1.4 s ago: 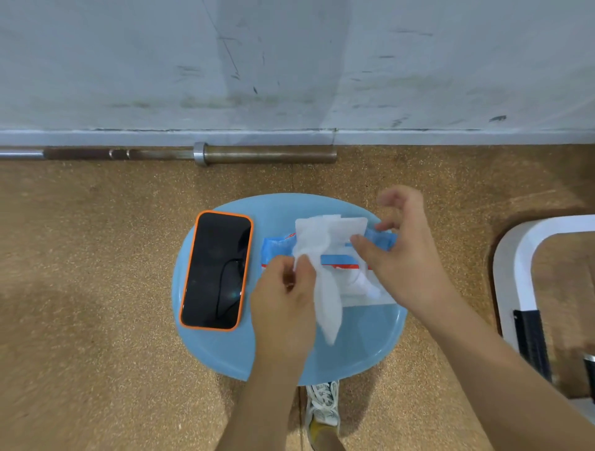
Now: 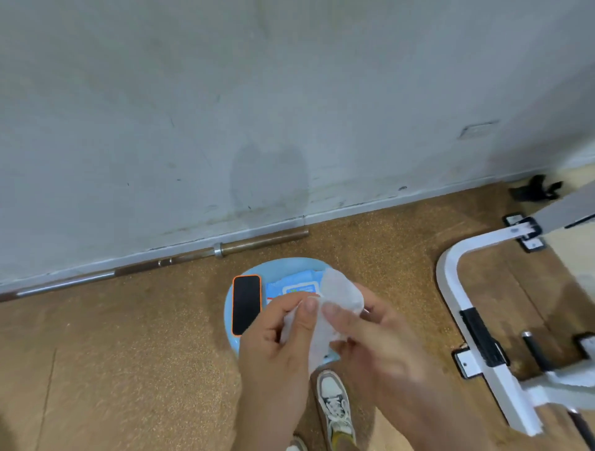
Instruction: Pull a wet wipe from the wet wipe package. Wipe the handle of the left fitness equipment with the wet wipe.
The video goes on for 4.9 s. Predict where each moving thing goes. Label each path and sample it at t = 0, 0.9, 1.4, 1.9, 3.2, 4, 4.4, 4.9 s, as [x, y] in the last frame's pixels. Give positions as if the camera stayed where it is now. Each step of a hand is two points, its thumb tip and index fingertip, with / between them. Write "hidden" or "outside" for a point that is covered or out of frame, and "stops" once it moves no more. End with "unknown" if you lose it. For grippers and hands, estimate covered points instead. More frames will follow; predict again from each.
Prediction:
white wet wipe: [327, 312] hidden hidden outside outside outside outside outside

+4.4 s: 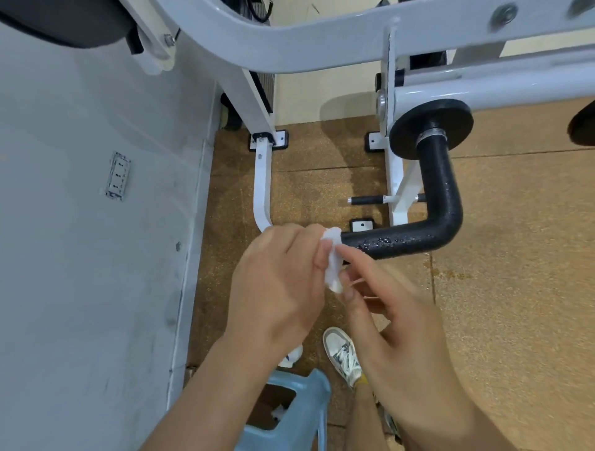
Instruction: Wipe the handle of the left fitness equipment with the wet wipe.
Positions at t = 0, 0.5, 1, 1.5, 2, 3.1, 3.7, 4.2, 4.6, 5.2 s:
white wet wipe: [333, 258] [364, 250] [332, 263] [324, 255] [359, 255] [401, 240] [422, 235] [432, 227] [442, 216] [444, 212]
left hand: [320, 235]/[318, 250] [350, 247]/[352, 228] [321, 263]/[329, 241] [320, 256]/[327, 236] [313, 262]/[326, 247] [335, 247]/[351, 224] [374, 240]/[392, 221] [403, 240]/[416, 227] [417, 237]/[414, 232] [422, 237]/[420, 230]
right hand: [346, 283]/[332, 245] [370, 278]/[369, 247] [341, 251]/[329, 240] [334, 231]/[328, 226] [373, 237]/[357, 229] [421, 248]/[407, 225] [445, 228]/[424, 222] [426, 252]/[430, 229] [446, 214]/[445, 198] [447, 202]/[437, 196]

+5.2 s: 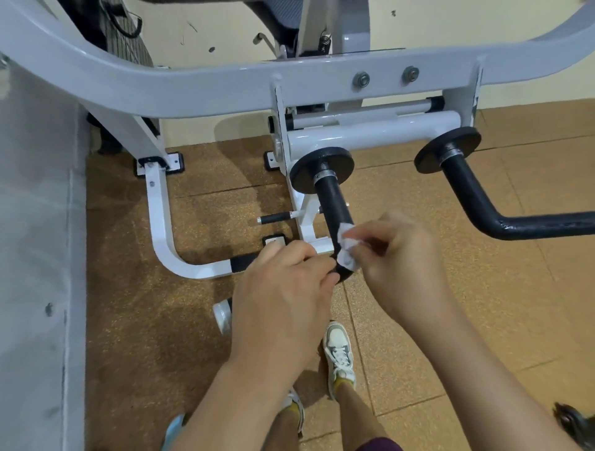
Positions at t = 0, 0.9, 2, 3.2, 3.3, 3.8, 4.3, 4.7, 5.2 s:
white wet wipe: [347, 246] [334, 202] [331, 186] [312, 192] [318, 205] [313, 200] [316, 193] [355, 205] [357, 177]
left hand: [334, 274]/[331, 267] [362, 260]/[339, 261] [327, 184]/[325, 176] [309, 179]/[318, 200] [314, 195]/[324, 216] [304, 202]/[317, 205] [322, 191]/[339, 194] [354, 187]/[357, 211] [342, 198]/[343, 177]
right hand: [347, 238]/[339, 233] [339, 193]/[327, 185] [334, 183]/[337, 169] [358, 193]/[340, 178] [361, 196]/[342, 181] [361, 201]/[344, 186] [365, 205]/[349, 192] [391, 190]/[363, 180] [349, 174]/[356, 167]

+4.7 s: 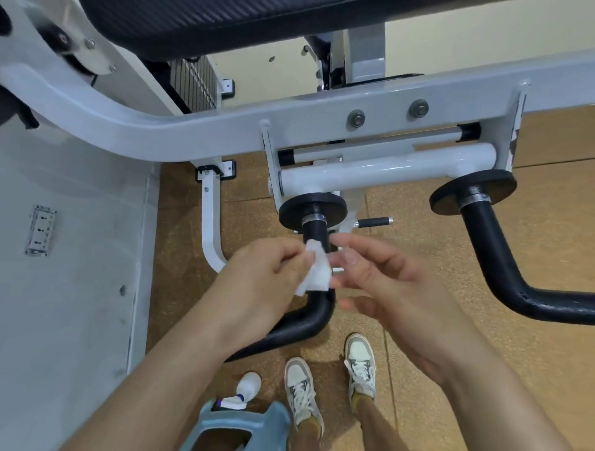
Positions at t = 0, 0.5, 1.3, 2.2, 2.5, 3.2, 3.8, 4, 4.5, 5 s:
white wet wipe: [315, 268] [342, 225] [339, 242] [300, 364] [269, 368] [203, 383] [161, 394] [131, 363] [193, 337] [203, 336]
left hand: [315, 249]/[319, 274] [315, 252]/[321, 228] [316, 293]/[327, 263] [290, 354]/[307, 339] [215, 351]/[226, 334] [184, 378]/[180, 348] [158, 400]/[184, 384] [130, 367]/[134, 353] [200, 329]/[200, 354] [213, 329]/[194, 356]
right hand: [341, 264]/[324, 243] [335, 221]/[339, 216] [334, 239]/[332, 242] [297, 357]/[293, 361] [267, 355]/[262, 373] [199, 379]/[203, 385] [161, 408]/[155, 387] [156, 408]/[144, 385] [196, 424]/[194, 359] [237, 406]/[232, 344]

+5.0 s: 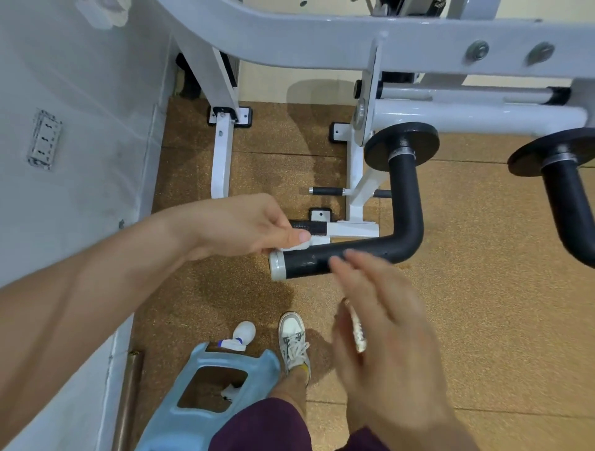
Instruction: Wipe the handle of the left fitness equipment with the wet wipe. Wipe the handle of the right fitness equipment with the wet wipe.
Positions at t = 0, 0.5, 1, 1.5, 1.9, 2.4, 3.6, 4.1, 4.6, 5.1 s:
white wet wipe: [297, 245] [381, 230] [384, 190] [386, 208] [317, 247] hidden outside outside outside outside
left hand: [314, 237]/[280, 266] [388, 225]/[354, 251] [383, 182]/[388, 184] [388, 196]/[384, 214] [297, 250]/[307, 245] unknown
right hand: [345, 307]/[339, 252] [398, 294]/[390, 252] [401, 297]/[386, 252] [413, 294]/[397, 250] [440, 300]/[420, 261] unknown

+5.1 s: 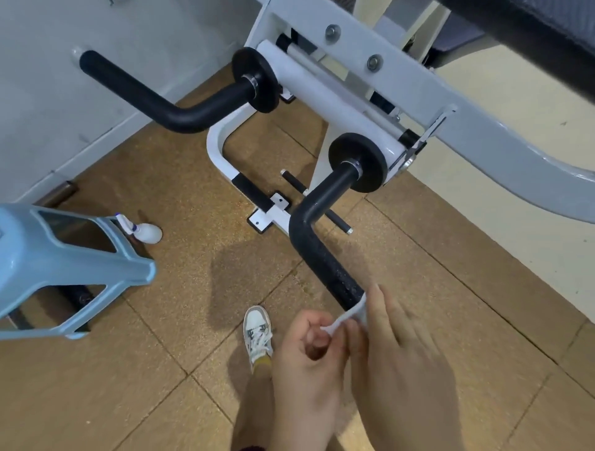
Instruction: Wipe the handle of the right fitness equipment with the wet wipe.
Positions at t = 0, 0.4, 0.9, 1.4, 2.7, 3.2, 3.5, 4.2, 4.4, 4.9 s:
white wet wipe: [348, 317] [359, 314] [350, 297] [357, 301] [319, 270] [295, 242] [291, 230] [312, 224] [303, 214] [331, 180]
left hand: [349, 317]/[342, 330] [355, 324]/[368, 312] [346, 328]/[350, 318] [353, 313]/[355, 300] [314, 277]/[317, 250] [296, 261]/[302, 230] [293, 247]/[295, 219] [302, 211]/[307, 202] [313, 213]/[302, 200] [329, 183]/[324, 177]
right hand: [355, 319]/[370, 291] [369, 315]/[370, 291] [348, 319]/[344, 297] [363, 319]/[361, 308] [325, 282]/[316, 293] [298, 242]/[293, 247] [291, 220]/[289, 219] [319, 247]/[311, 237] [317, 238]/[303, 232] [336, 256]/[322, 239]

